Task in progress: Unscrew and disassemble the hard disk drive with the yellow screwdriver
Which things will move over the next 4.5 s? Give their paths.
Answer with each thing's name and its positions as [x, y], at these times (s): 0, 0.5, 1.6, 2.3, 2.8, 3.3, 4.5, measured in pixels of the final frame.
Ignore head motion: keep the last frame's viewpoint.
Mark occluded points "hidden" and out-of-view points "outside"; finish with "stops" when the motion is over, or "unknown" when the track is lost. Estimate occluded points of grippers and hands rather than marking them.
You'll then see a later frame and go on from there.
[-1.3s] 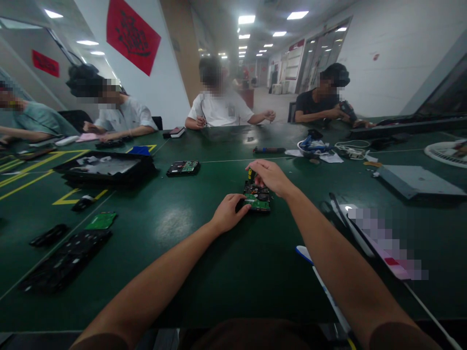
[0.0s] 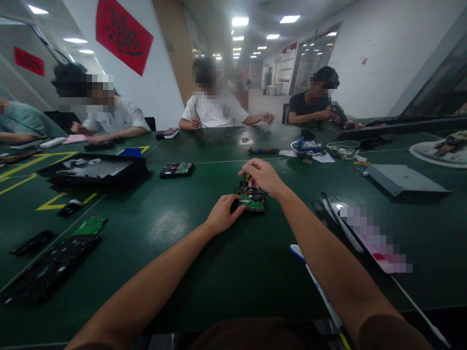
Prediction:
yellow and black screwdriver: [247, 178] [245, 179] [244, 175] [247, 175] [246, 175] [245, 176] [250, 167]

